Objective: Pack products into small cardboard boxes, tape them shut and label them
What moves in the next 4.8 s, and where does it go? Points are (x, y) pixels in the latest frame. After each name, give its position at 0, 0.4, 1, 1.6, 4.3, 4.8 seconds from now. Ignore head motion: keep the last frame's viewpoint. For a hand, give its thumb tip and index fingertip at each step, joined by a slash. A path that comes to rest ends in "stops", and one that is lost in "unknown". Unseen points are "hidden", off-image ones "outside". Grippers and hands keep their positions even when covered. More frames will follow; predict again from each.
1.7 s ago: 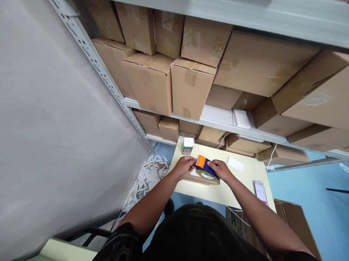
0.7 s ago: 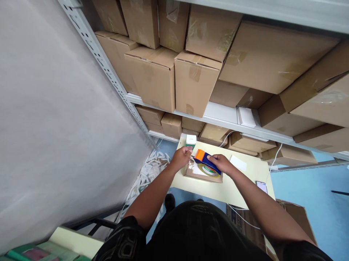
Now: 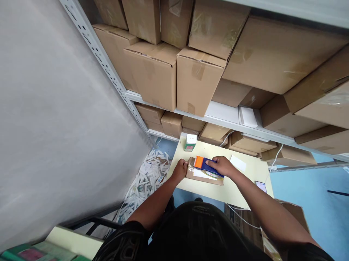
blue and orange tape dispenser: (207, 167) (207, 167) (244, 175) (234, 179) (237, 180) (237, 180)
small brown cardboard box: (203, 174) (207, 176) (210, 169) (214, 166) (219, 179) (218, 178)
left hand: (186, 162)/(186, 164) (195, 181)/(196, 157) (196, 177)/(198, 156) (197, 176)/(199, 154) (196, 180)/(194, 174) (199, 172)/(196, 169)
right hand: (206, 161)/(213, 168) (205, 161)/(213, 168) (241, 169)/(250, 178) (228, 168)/(233, 175) (237, 187)/(235, 187) (229, 181)/(227, 180)

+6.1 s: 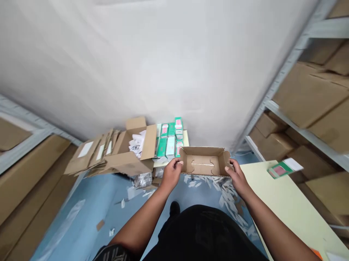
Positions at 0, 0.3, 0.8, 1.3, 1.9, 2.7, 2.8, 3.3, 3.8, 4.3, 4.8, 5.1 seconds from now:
small brown cardboard box: (204, 162) (172, 157) (166, 155) (164, 159) (164, 160) (159, 159) (160, 162) (188, 171) (267, 205) (292, 208) (290, 195) (290, 195)
green and white product box: (285, 168) (285, 168) (285, 168) (285, 168) (285, 168) (285, 168) (285, 168) (285, 168) (285, 168) (285, 168) (282, 162) (285, 159)
white packing paper sheet: hidden hidden hidden hidden (132, 140) (132, 136) (137, 144) (179, 170) (281, 206) (318, 211) (322, 177) (322, 177)
left hand: (181, 162)/(183, 161) (148, 160)/(151, 160) (122, 142)/(127, 142) (139, 156)/(142, 151) (141, 152)/(142, 150) (127, 143)/(131, 143) (139, 154)/(145, 154) (172, 164)/(180, 163) (264, 174)/(265, 173) (288, 168)/(284, 162) (295, 164)/(290, 155) (294, 153)/(289, 147)
right hand: (227, 167)/(226, 159) (192, 159)/(195, 153) (181, 154)/(186, 152) (183, 161)/(187, 160) (184, 163)/(187, 162) (180, 163)/(183, 161) (180, 164)/(182, 162) (216, 185)/(215, 181) (300, 236)/(295, 228) (310, 242)/(306, 238) (307, 232)/(303, 232) (318, 247)/(316, 250)

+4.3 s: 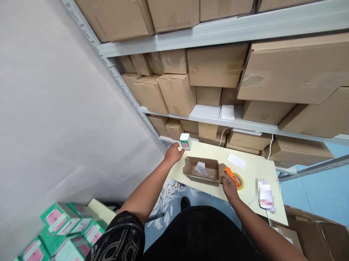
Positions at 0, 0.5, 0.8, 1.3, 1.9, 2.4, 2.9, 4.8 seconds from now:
small brown cardboard box: (203, 170) (198, 162) (198, 162) (198, 162) (198, 162) (198, 163) (188, 172) outside
green and white product box: (185, 141) (186, 139) (184, 137) (202, 155) (201, 164) (201, 166) (189, 172) outside
white packing paper sheet: (202, 170) (188, 148) (188, 148) (188, 148) (188, 148) hidden hidden hidden
left hand: (183, 149)/(180, 147) (188, 138)/(183, 134) (182, 133)/(177, 131) (186, 150)/(183, 150) (186, 161)/(187, 157) (187, 164)/(186, 160) (175, 186)/(176, 182) unknown
right hand: (222, 176)/(221, 172) (218, 171)/(219, 169) (224, 175)/(226, 175) (211, 158)/(213, 160) (211, 169)/(214, 172) (213, 169)/(213, 170) (202, 166)/(202, 167) outside

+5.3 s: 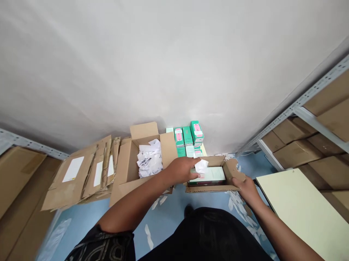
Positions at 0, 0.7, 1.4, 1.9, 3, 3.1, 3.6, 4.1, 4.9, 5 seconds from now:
blue and orange tape dispenser: outside outside outside outside outside outside outside (336, 216) (332, 219) (329, 217)
small brown cardboard box: (213, 175) (268, 182) outside (346, 221) (338, 220) (337, 220) (335, 220) (337, 215) stops
green and white product box: (210, 175) (264, 180) (347, 226) (344, 223) hidden hidden hidden hidden hidden hidden
small crumpled white paper: (201, 167) (254, 172) (337, 211) (337, 213) hidden hidden hidden hidden hidden hidden
left hand: (198, 175)/(201, 160) (247, 169)/(246, 162) (333, 211)/(323, 197) (324, 209)/(321, 202) (317, 203)/(322, 206) (316, 203)/(321, 206) (315, 204)/(319, 207) (329, 190)/(324, 200) (302, 187)/(297, 189) (301, 190)/(297, 192)

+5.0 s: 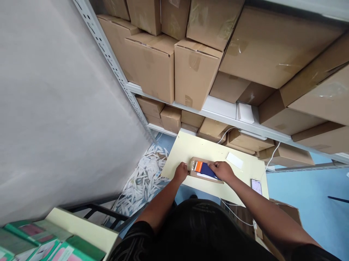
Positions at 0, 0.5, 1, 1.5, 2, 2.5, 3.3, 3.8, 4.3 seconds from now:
blue and orange tape dispenser: (206, 170) (207, 168) (233, 173) (237, 178) (233, 190) (235, 177) (232, 176) (235, 185) (240, 196)
small brown cardboard box: (206, 173) (208, 172) (210, 168) (211, 168) (211, 167) (208, 166) (210, 160) stops
left hand: (187, 163)/(187, 166) (198, 178)/(198, 159) (200, 175)/(199, 158) (200, 175)/(199, 157) (200, 175)/(199, 157) (195, 172)/(192, 162) (193, 164)/(193, 163) (225, 170)/(223, 167) (241, 182)/(234, 183)
right hand: (209, 164)/(214, 172) (209, 162)/(213, 169) (234, 165)/(239, 175) (232, 169)/(238, 176) (237, 181)/(234, 188) (223, 183)/(226, 174) (228, 180)/(232, 180) (237, 191)/(236, 192) (242, 197)/(242, 207)

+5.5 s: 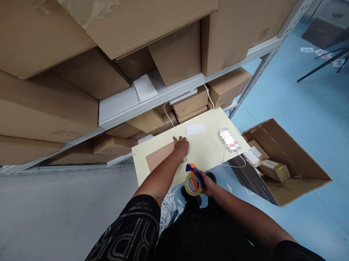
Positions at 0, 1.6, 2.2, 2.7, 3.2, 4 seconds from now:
blue and orange tape dispenser: (194, 181) (193, 188) (195, 166) (197, 169) (192, 159) (194, 175)
small brown cardboard box: (162, 156) (167, 158) (166, 160) (166, 157) (172, 159) (171, 157)
left hand: (186, 151)/(189, 148) (173, 174)/(166, 159) (168, 179)/(167, 161) (171, 170)/(161, 153) (178, 181)/(171, 162) (185, 173)/(172, 157)
right hand: (198, 170)/(192, 177) (195, 175)/(189, 184) (194, 157)/(192, 164) (199, 160)/(195, 167) (195, 152)/(189, 157) (197, 166)/(191, 171)

